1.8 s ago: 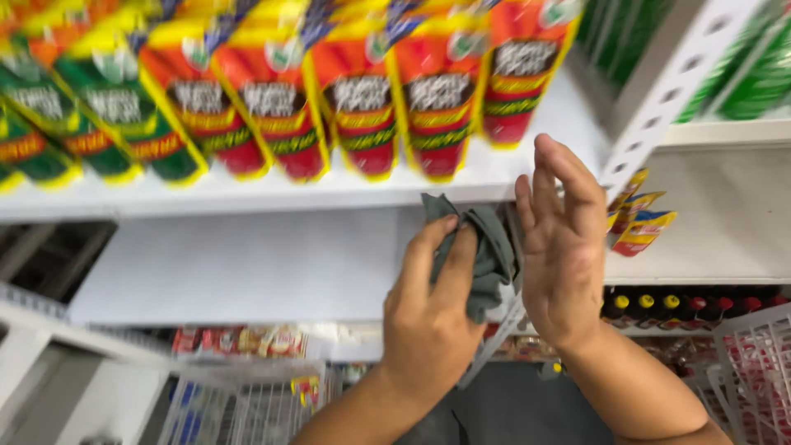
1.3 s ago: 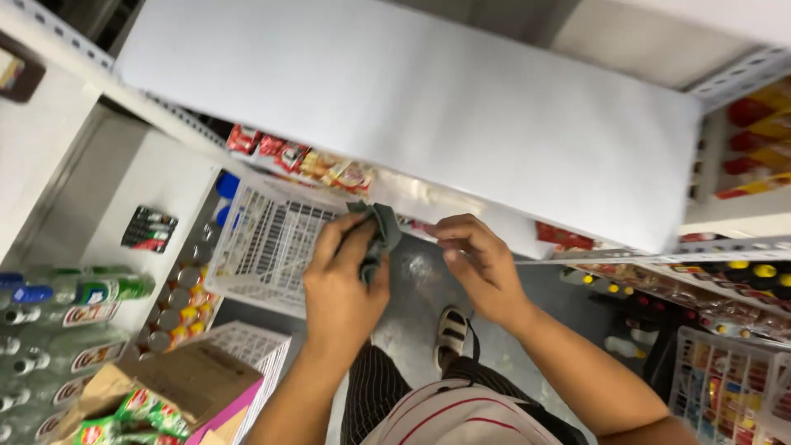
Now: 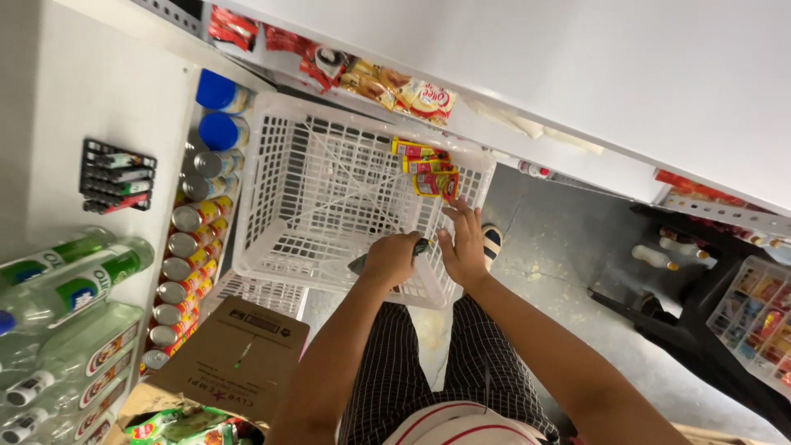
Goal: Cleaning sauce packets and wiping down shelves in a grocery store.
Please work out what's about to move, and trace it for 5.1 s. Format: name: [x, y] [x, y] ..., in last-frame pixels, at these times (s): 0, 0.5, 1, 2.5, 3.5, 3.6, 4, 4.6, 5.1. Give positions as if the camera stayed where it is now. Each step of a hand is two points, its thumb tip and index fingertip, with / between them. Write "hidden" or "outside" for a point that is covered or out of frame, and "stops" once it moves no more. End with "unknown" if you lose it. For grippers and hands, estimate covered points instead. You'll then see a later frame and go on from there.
gray cleaning cloth: [366, 262] [451, 354] outside outside outside outside outside hidden hidden
red soy sauce pouch: [435, 183] [464, 324] [474, 190] [527, 260] [784, 360] outside outside hidden hidden
left hand: [411, 257]/[419, 240] [455, 380]/[468, 328] outside/[629, 381] outside outside outside outside unknown
right hand: [439, 228]/[443, 209] [510, 328]/[447, 270] [600, 295]/[503, 256] [681, 303]/[553, 253] outside outside outside unknown

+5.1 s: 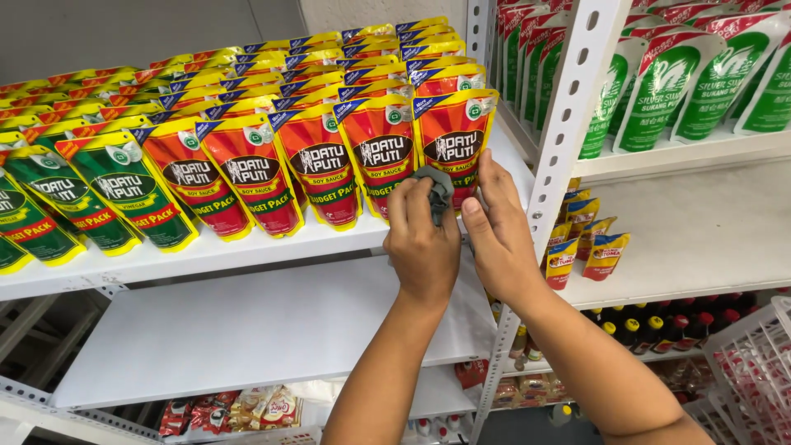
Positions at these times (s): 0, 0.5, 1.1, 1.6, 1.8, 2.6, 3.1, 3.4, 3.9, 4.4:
gray cleaning cloth: [435, 193] [442, 185] [435, 239] [237, 396] [194, 438] outside outside outside outside outside
red soy sauce pouch: [455, 145] [454, 137] [460, 171] stops
red soy sauce pouch: hidden hidden hidden hidden hidden outside outside outside outside [203, 441]
left hand: [448, 197]/[426, 180] [449, 197]/[433, 176] [431, 258]/[420, 226] [255, 385]/[233, 380] [207, 425]/[189, 422] outside outside outside outside outside
right hand: [468, 203]/[484, 146] [470, 195]/[476, 147] [475, 256]/[477, 196] [322, 376]/[316, 346] [274, 408]/[266, 395] outside outside outside outside [216, 437]/[217, 420]

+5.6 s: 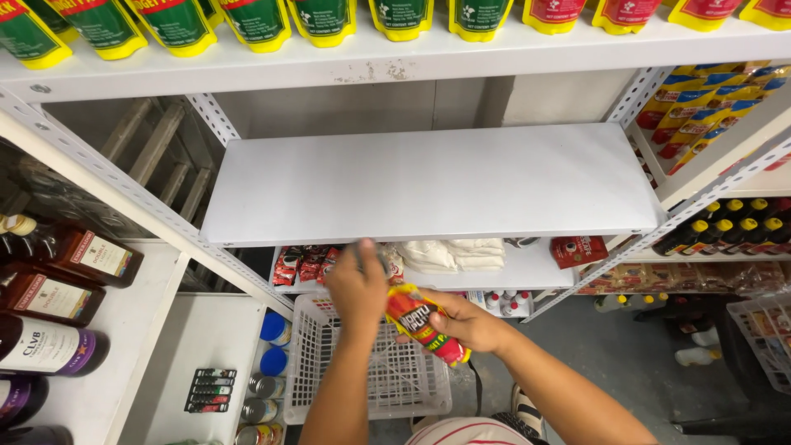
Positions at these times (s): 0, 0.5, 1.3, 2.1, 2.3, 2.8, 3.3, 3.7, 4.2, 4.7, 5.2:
gray cleaning cloth: [362, 257] [420, 282] [405, 300] [415, 248] [408, 244] [358, 220] [623, 162] outside outside outside outside
red soy sauce pouch: [424, 325] [429, 251] [447, 247] [435, 297] [436, 300] [470, 296] [690, 174] outside outside outside outside
left hand: [369, 243]/[374, 256] [434, 299]/[407, 263] [420, 309]/[412, 282] [426, 258]/[418, 228] [410, 242]/[411, 243] [384, 207]/[375, 216] [671, 192]/[621, 168] outside unknown
right hand: [425, 318]/[401, 294] [450, 246]/[431, 221] [482, 226]/[444, 198] [456, 268]/[407, 263] [432, 320]/[406, 279] [484, 308]/[427, 291] [604, 218]/[651, 157] outside outside outside outside

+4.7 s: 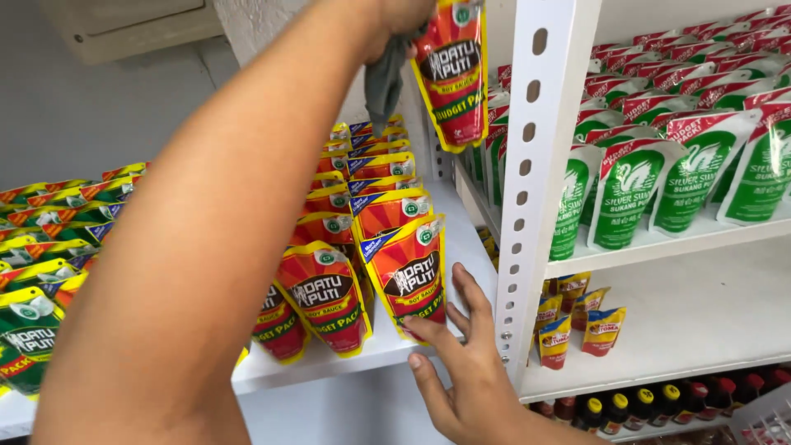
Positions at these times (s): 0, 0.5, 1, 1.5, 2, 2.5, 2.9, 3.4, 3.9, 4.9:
gray cleaning cloth: [384, 80] [451, 66] [444, 97] [451, 35] [476, 208] [504, 114] [487, 97] [463, 114] [468, 101] [475, 154]
red soy sauce pouch: [410, 277] [410, 277] [410, 277] [410, 277] [440, 272] [475, 196] [468, 169] [443, 166] [444, 168] hidden
red soy sauce pouch: [452, 72] [442, 134] [437, 149] [429, 152] [429, 152] [429, 152] hidden hidden hidden hidden
red soy sauce pouch: [393, 215] [393, 215] [393, 215] [393, 215] [393, 215] [393, 215] [393, 215] [393, 215] [393, 215] [448, 222]
left hand: [435, 5]/[426, 32] [435, 82]/[433, 71] [422, 114]/[420, 100] [410, 59]/[404, 56] [426, 214]/[435, 204] [454, 126]/[454, 119] [448, 110]/[459, 93] [435, 116]/[442, 105] [432, 109]/[442, 93] [431, 168]/[445, 139]
right hand: [414, 356]/[412, 321] [414, 363]/[406, 333] [413, 370]/[410, 333] [411, 374]/[418, 320] [402, 393]/[431, 316] [403, 401]/[444, 319] [406, 401]/[442, 315] [407, 397]/[438, 314] [404, 400]/[434, 317] [410, 420]/[440, 332]

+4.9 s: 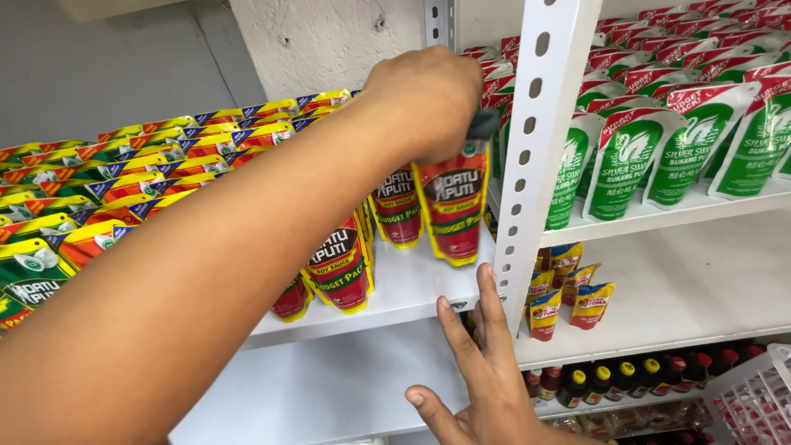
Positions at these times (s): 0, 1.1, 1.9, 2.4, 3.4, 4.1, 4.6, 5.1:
gray cleaning cloth: [483, 125] hidden outside outside outside outside outside outside
red soy sauce pouch: [454, 194] [448, 152] stops
right hand: [410, 392]/[442, 306] [414, 400]/[442, 317] outside outside outside outside outside outside

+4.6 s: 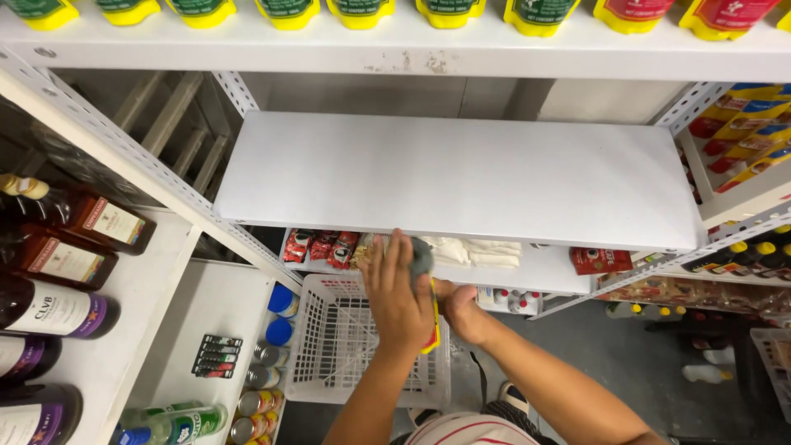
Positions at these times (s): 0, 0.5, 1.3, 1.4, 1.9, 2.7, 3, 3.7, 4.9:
gray cleaning cloth: [419, 258] [420, 257] [433, 316] [414, 313] [414, 237] [664, 235] outside outside [790, 63]
red soy sauce pouch: [433, 316] [442, 256] [437, 254] [436, 270] [434, 310] [753, 214] outside outside outside
left hand: [421, 273]/[405, 236] [443, 287]/[409, 252] [438, 332]/[435, 304] [421, 323]/[406, 290] [408, 234]/[403, 204] [670, 234]/[683, 205] outside outside outside
right hand: [474, 287]/[409, 304] [455, 250]/[417, 230] [480, 246]/[426, 236] [482, 241]/[425, 233] [462, 280]/[419, 278] [786, 284]/outside outside outside outside

